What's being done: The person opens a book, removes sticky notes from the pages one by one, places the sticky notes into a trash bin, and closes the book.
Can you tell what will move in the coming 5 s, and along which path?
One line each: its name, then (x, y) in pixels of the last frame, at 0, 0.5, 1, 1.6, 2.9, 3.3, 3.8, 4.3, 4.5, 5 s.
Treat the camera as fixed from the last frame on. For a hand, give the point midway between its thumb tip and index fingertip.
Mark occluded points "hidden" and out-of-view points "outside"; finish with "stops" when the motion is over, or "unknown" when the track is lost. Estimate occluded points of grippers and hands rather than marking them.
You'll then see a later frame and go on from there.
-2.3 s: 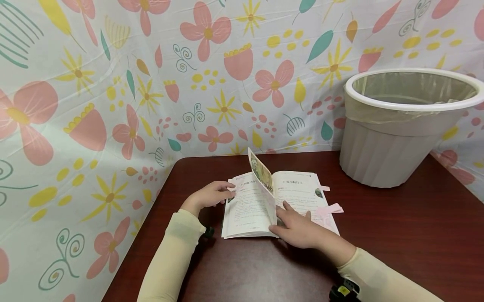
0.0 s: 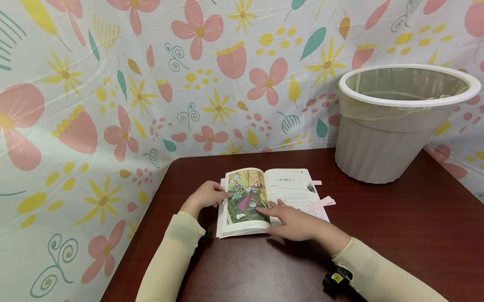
left hand: (236, 196) (236, 191) (237, 191) (254, 191) (304, 188) (307, 192) stops
right hand: (269, 219) (281, 214) (295, 214) (311, 216) (325, 205) (333, 203) (334, 202) (335, 201) (332, 200) (326, 203)

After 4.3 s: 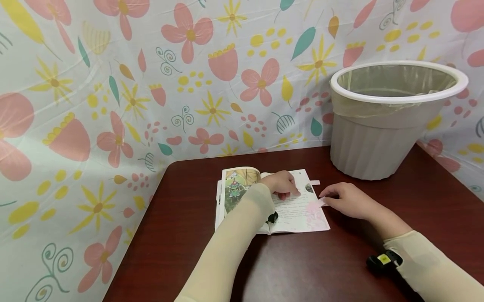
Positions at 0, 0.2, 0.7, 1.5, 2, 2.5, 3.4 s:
pink sticky note strip: (318, 203) (318, 202) (313, 203) (311, 205) (309, 206) (308, 210) (311, 212)
right hand: (330, 199) (327, 198) (321, 201) (321, 205) (319, 208) (317, 211) (322, 205)

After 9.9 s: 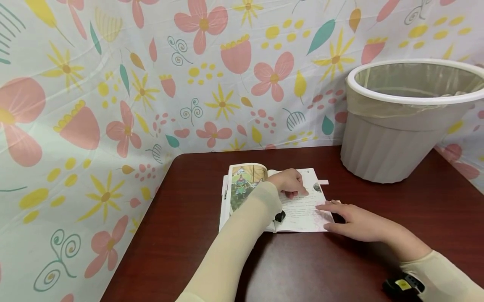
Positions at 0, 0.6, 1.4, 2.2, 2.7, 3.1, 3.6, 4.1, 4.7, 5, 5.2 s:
right hand: (328, 216) (328, 211) (328, 208) (318, 188) (321, 182) (322, 182) (322, 182) (318, 186) (312, 189) stops

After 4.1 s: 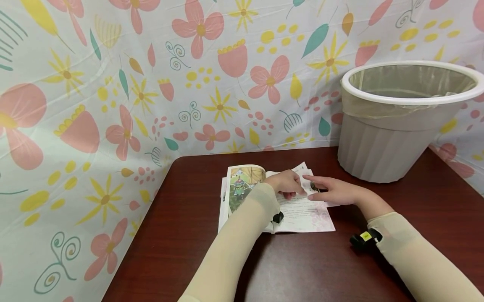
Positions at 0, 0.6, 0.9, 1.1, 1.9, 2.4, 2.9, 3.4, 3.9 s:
left hand: (310, 193) (312, 193) (312, 193) (312, 193) (308, 192) (288, 184) (265, 186) (256, 187) (256, 188)

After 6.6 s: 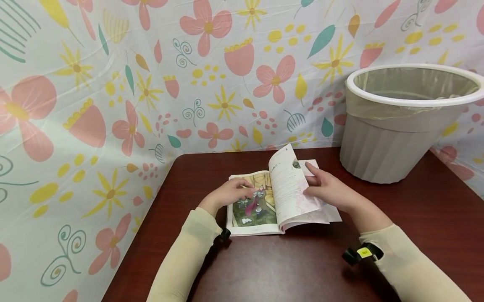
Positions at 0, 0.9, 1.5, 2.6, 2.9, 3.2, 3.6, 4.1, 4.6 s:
left hand: (263, 191) (260, 188) (257, 184) (239, 188) (238, 192) stops
right hand: (312, 176) (285, 192) (273, 201) (274, 217) (282, 217) (285, 220) (284, 219) (281, 219) (289, 217)

